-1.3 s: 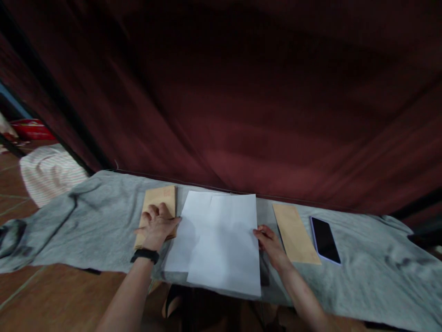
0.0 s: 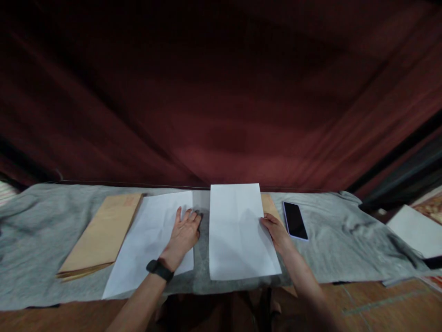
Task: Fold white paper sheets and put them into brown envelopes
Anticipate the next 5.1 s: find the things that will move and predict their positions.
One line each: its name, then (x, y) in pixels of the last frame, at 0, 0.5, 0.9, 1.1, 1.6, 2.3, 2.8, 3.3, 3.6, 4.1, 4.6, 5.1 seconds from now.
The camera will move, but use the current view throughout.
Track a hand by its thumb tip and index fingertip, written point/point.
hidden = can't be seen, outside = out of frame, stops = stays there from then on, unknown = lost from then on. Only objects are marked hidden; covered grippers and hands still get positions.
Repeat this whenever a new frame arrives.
white paper sheet: (240, 229) (229, 233) (226, 236) (226, 235) (226, 235) (226, 235) (226, 233) (229, 226) (231, 219) (228, 220) stops
left hand: (194, 230)/(202, 221) (210, 227)/(207, 220) unknown
right hand: (259, 220)/(260, 220) (250, 217)/(250, 218) (234, 232)/(231, 218) (219, 242)/(220, 226) (231, 239)/(230, 222) (237, 248)/(235, 233) (242, 257)/(237, 239) (253, 249)/(245, 244) (255, 230)/(252, 237) (253, 230)/(251, 223) (240, 231)/(237, 217) (227, 232)/(224, 220)

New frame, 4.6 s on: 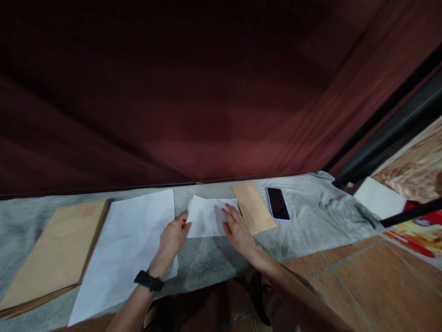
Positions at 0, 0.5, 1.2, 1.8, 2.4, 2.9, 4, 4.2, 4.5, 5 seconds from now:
white paper sheet: (210, 217) (211, 217) (212, 217) (213, 217) (212, 216) (212, 217) (211, 203) (225, 198) (220, 208) (206, 221)
left hand: (189, 224)/(188, 227) (203, 219)/(205, 208) (207, 220)/(201, 207) (202, 220)/(197, 206) (207, 220)/(206, 207) (199, 221)/(193, 208) (187, 202)/(194, 199) (204, 212)/(200, 206) (207, 217)/(200, 206) (190, 221)/(180, 200)
right hand: (225, 223)/(221, 210) (212, 226)/(209, 215) (219, 224)/(219, 210) (222, 223)/(222, 210) (213, 216)/(212, 205) (217, 218)/(225, 204) (221, 212)/(215, 199) (237, 202)/(227, 194) (230, 207)/(225, 203) (233, 214)/(233, 205)

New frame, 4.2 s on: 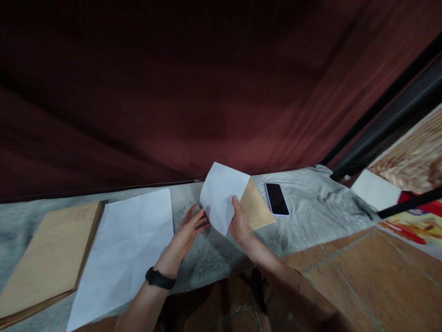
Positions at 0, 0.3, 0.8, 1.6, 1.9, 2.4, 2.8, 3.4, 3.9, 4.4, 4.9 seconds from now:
white paper sheet: (224, 196) (218, 205) (205, 219) (209, 221) (209, 221) (211, 220) stops
left hand: (202, 210)/(198, 205) (205, 216)/(198, 205) (189, 220)/(177, 199) (193, 219)/(186, 197) (192, 216)/(189, 200) (215, 225)/(209, 209) (213, 226)/(207, 211) (210, 230)/(209, 216) (211, 231)/(212, 218) stops
right hand: (235, 199)/(225, 191) (229, 205)/(223, 201) (232, 211)/(232, 202) (208, 228)/(206, 216) (205, 230)/(204, 216) (211, 229)/(207, 214) (216, 226)/(214, 212) (225, 222)/(223, 209) (214, 224)/(211, 212) (217, 221)/(215, 209) (221, 220)/(221, 208)

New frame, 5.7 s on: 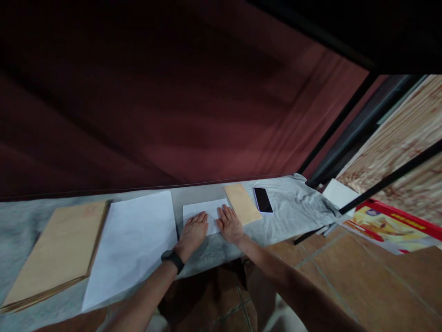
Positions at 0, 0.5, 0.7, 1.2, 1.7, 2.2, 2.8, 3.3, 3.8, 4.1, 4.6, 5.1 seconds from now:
white paper sheet: (207, 218) (206, 217) (206, 218) (206, 220) (206, 220) (204, 221) (205, 221) (201, 211) (209, 214) (209, 217) stops
left hand: (205, 224)/(208, 216) (202, 224)/(205, 211) (201, 223)/(202, 210) (195, 224)/(189, 210) (201, 226)/(200, 213) (193, 213)/(193, 204) (197, 212)/(193, 207) (189, 205)/(185, 209) (197, 225)/(194, 224) (199, 230)/(196, 229) (195, 235)/(193, 232) (213, 225)/(209, 212)
right hand: (218, 221)/(219, 210) (203, 219)/(202, 210) (206, 220)/(204, 209) (214, 218)/(217, 205) (209, 224)/(206, 212) (213, 221)/(216, 207) (214, 221)/(215, 208) (217, 212)/(216, 200) (208, 226)/(204, 214) (211, 227)/(207, 216) (213, 228)/(209, 215) (213, 231)/(209, 218)

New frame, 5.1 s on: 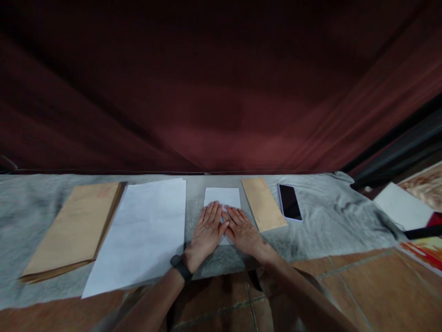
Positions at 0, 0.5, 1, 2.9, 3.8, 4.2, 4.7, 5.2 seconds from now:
white paper sheet: (222, 215) (223, 215) (223, 215) (222, 211) (221, 207) stops
left hand: (226, 223)/(223, 207) (217, 219)/(208, 204) (222, 229)/(221, 211) (208, 215)/(205, 222) (204, 208)/(203, 211) (205, 206)/(203, 207) (205, 206)/(203, 206) (219, 210)/(220, 199)
right hand: (226, 229)/(222, 214) (231, 234)/(232, 214) (234, 247)/(233, 220) unknown

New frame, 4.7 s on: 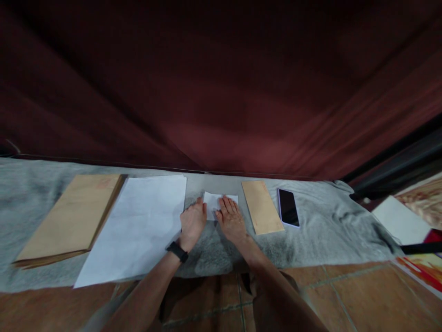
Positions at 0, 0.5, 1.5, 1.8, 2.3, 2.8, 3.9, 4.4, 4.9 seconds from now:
left hand: (203, 205)/(202, 205) (217, 210)/(218, 199) (213, 213)/(208, 198) (213, 212)/(207, 198) (212, 215)/(213, 200) (211, 216)/(209, 201) (213, 212)/(210, 198) (211, 213)/(207, 199) (206, 214)/(202, 200)
right hand: (218, 213)/(220, 200) (220, 213)/(220, 201) (228, 213)/(234, 200) (230, 211)/(233, 199) (218, 213)/(218, 200) (225, 211)/(231, 198) (229, 212)/(235, 199) (224, 217)/(228, 202) (227, 217)/(232, 202)

